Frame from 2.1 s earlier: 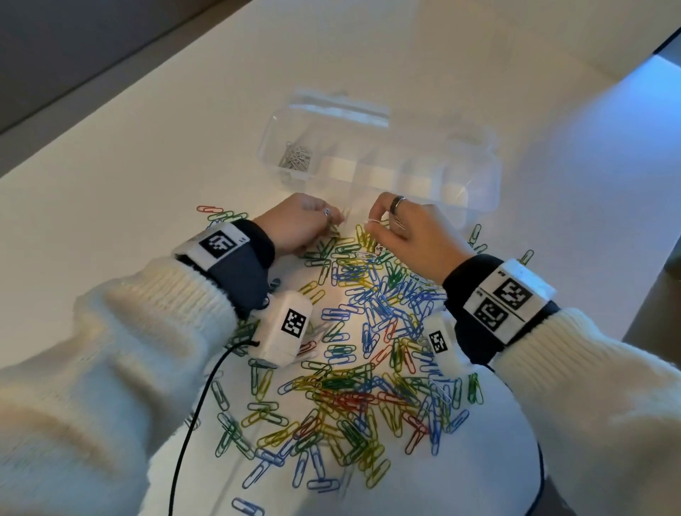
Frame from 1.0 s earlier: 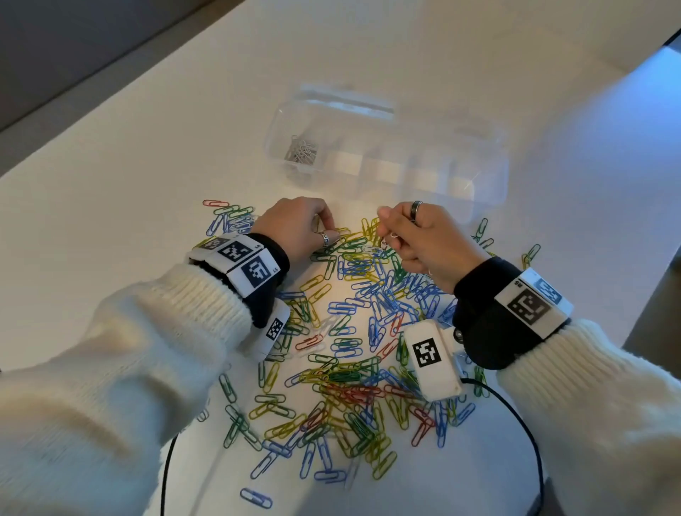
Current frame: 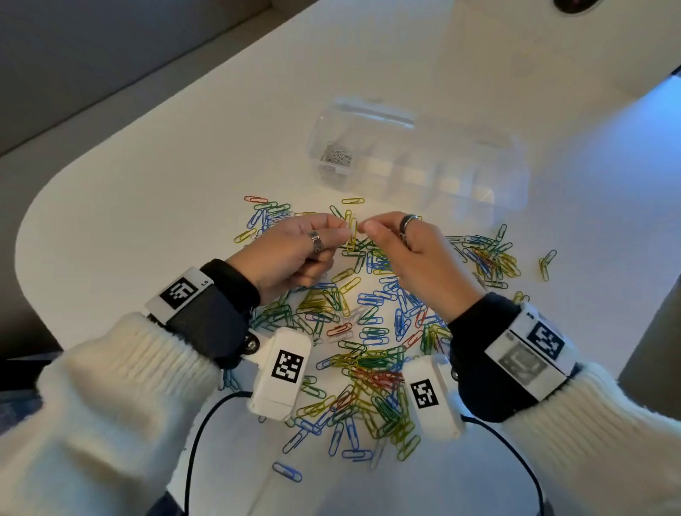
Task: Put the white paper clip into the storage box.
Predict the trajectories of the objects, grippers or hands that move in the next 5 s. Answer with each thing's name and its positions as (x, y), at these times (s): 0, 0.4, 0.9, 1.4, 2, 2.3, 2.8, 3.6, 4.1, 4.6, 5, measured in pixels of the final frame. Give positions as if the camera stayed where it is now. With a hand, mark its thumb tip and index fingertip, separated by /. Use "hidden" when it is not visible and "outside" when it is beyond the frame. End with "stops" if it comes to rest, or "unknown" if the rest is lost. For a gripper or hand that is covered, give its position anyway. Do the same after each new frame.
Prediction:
bunch of white paper clips: hidden hidden (271, 273) (282, 278) (297, 285) (304, 288) (317, 253) (339, 196) (316, 132) (339, 149) (343, 140)
bunch of white paper clips: hidden hidden hidden hidden (411, 286) (412, 269) hidden hidden hidden hidden hidden
left hand: (348, 234)/(342, 242) (321, 246)/(306, 255) (293, 233)/(271, 263) (342, 328)/(345, 322) (356, 316)/(346, 321) (318, 266)/(313, 274) (360, 235)/(385, 232) (352, 144)/(376, 143) (321, 113)/(344, 98) (318, 96)/(340, 135) (297, 92)/(317, 95)
right hand: (368, 222)/(355, 229) (355, 237)/(363, 253) (348, 312)/(351, 300) (358, 314)/(358, 309) (370, 296)/(379, 305) (366, 276)/(372, 284) (291, 248)/(307, 241) (330, 122)/(314, 165) (367, 173)/(373, 131) (373, 171)/(371, 160) (375, 156)/(374, 138)

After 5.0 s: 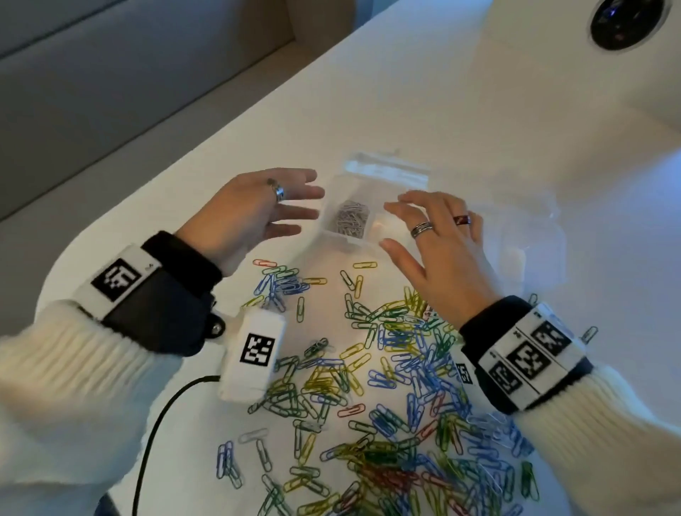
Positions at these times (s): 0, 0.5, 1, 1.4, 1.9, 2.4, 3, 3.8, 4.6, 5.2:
bunch of white paper clips: hidden hidden hidden (258, 317) (242, 326) hidden hidden hidden hidden hidden
left hand: (301, 177)/(323, 176) (293, 293)/(297, 268) (291, 291)/(288, 287) (266, 291)/(273, 290) (257, 299)/(263, 302) (255, 301)/(262, 314) (294, 298)/(296, 299) (291, 295)/(283, 298) (282, 297)/(286, 291) (293, 284)/(290, 299)
right hand: (385, 238)/(386, 210) (357, 320)/(351, 298) (366, 319)/(365, 311) (384, 315)/(381, 313) (297, 343)/(307, 339) (355, 306)/(341, 318) (330, 327)/(338, 332) (353, 309)/(363, 325) (343, 303)/(357, 328) (353, 313)/(350, 310)

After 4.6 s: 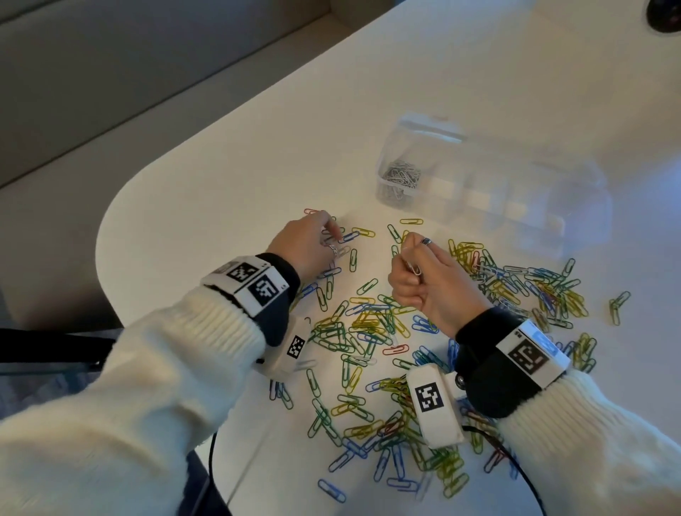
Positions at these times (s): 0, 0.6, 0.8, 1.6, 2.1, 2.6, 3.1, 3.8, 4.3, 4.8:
bunch of white paper clips: hidden hidden (297, 226) hidden hidden (311, 297) hidden hidden (360, 322) (407, 343)
bunch of white paper clips: (414, 267) (416, 266) (412, 275) hidden hidden hidden (433, 339) (446, 347) (456, 353) (481, 355)
green paper clip: hidden hidden hidden hidden hidden hidden hidden hidden (445, 344) (468, 347)
left hand: (335, 242)/(339, 237) (347, 230)/(344, 243) (305, 212)/(304, 220) (308, 269)/(306, 266) (305, 257)/(299, 262) (320, 289)/(320, 286) (347, 332)/(345, 347) (315, 351)/(305, 354) (369, 323)/(355, 324) (447, 304)/(417, 330)
right hand: (401, 245)/(418, 264) (407, 257)/(409, 250) (405, 257)/(390, 244) (439, 271)/(426, 275) (393, 324)/(399, 326) (407, 320)/(416, 333) (428, 350)/(451, 351) (355, 363)/(367, 366) (443, 330)/(459, 362) (469, 322)/(492, 377)

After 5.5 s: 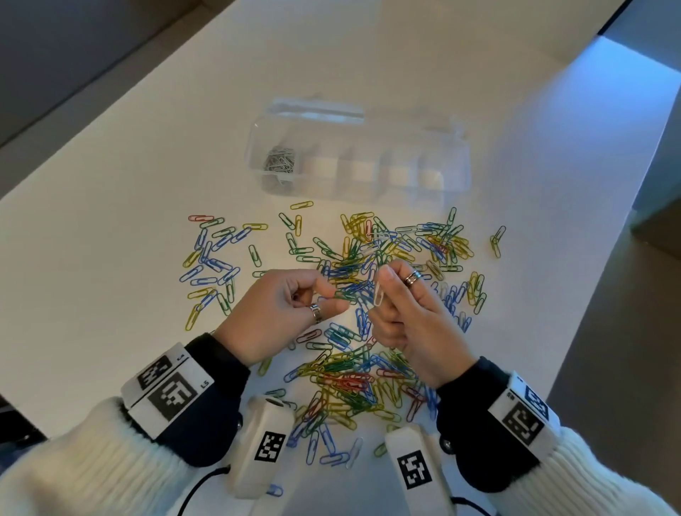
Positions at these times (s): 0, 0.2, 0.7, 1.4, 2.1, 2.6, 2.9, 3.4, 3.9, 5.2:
bunch of white paper clips: hidden hidden hidden hidden (357, 235) (367, 227) (366, 231) (356, 273) hidden (359, 257)
bunch of white paper clips: (378, 293) (431, 285) hidden hidden (432, 244) (450, 259) hidden hidden hidden hidden
left hand: (349, 305)/(335, 307) (333, 291)/(321, 296) (370, 248)/(371, 238) (382, 237)/(373, 241) (371, 211)/(378, 214) (386, 231)/(383, 224) (387, 234)/(380, 234) (374, 259)/(377, 255) (422, 313)/(418, 302) (371, 235)/(366, 254)
right hand: (386, 271)/(390, 292) (430, 260)/(435, 289) (447, 246)/(455, 252) (400, 266)/(417, 269) (417, 233)/(430, 235) (441, 222)/(450, 241) (427, 233)/(447, 241) (422, 321)/(432, 307) (425, 313)/(432, 304) (393, 253)/(407, 259)

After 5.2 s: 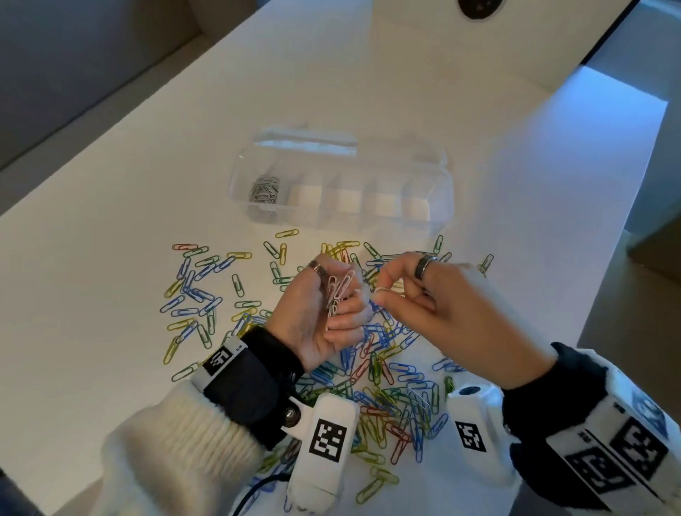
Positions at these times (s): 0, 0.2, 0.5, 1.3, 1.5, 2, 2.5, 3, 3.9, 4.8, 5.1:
bunch of white paper clips: (337, 293) (319, 305) (295, 302) (250, 213) (245, 181) (261, 184) hidden hidden hidden hidden hidden
bunch of white paper clips: hidden hidden hidden hidden hidden hidden hidden hidden (391, 290) (386, 264) (384, 256)
left hand: (350, 269)/(344, 290) (335, 274)/(337, 288) (317, 269)/(315, 271) (255, 188)/(279, 176) (245, 170)/(264, 156) (242, 144)/(254, 165) (345, 244)/(363, 234) (413, 300)/(433, 284) (398, 274)/(410, 271) (400, 258)/(389, 258) (388, 241)/(394, 251)
right hand: (369, 291)/(382, 298) (314, 305)/(321, 304) (279, 299)/(293, 285) (344, 208)/(334, 191) (376, 234)/(368, 203) (389, 218)/(377, 194) (432, 312)/(433, 302) (416, 328)/(436, 315) (453, 299)/(468, 302) (462, 278)/(477, 303) (475, 286)/(472, 308)

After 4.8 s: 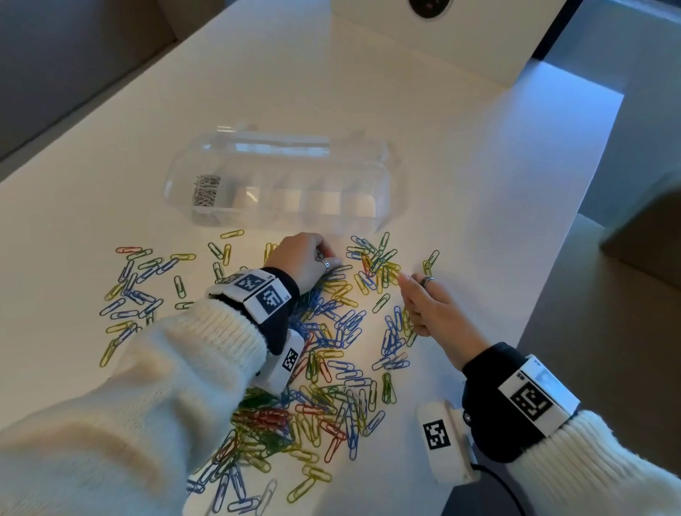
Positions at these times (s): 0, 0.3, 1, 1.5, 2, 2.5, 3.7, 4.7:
bunch of white paper clips: (321, 262) (320, 254) hidden hidden (308, 354) (288, 359) (273, 379) hidden
left hand: (343, 256)/(333, 256) (324, 238)/(329, 248) (339, 292)/(325, 324) (364, 399)/(366, 388) (322, 332)/(317, 342) (309, 341)/(304, 346) (271, 350)/(312, 341) (105, 400)/(101, 421)
right hand: (398, 274)/(409, 298) (411, 282)/(406, 304) (407, 328)/(407, 338) (398, 356)/(397, 349) (394, 369)/(410, 371) (406, 342)/(414, 334) (274, 404)/(243, 372) (242, 514)/(252, 488)

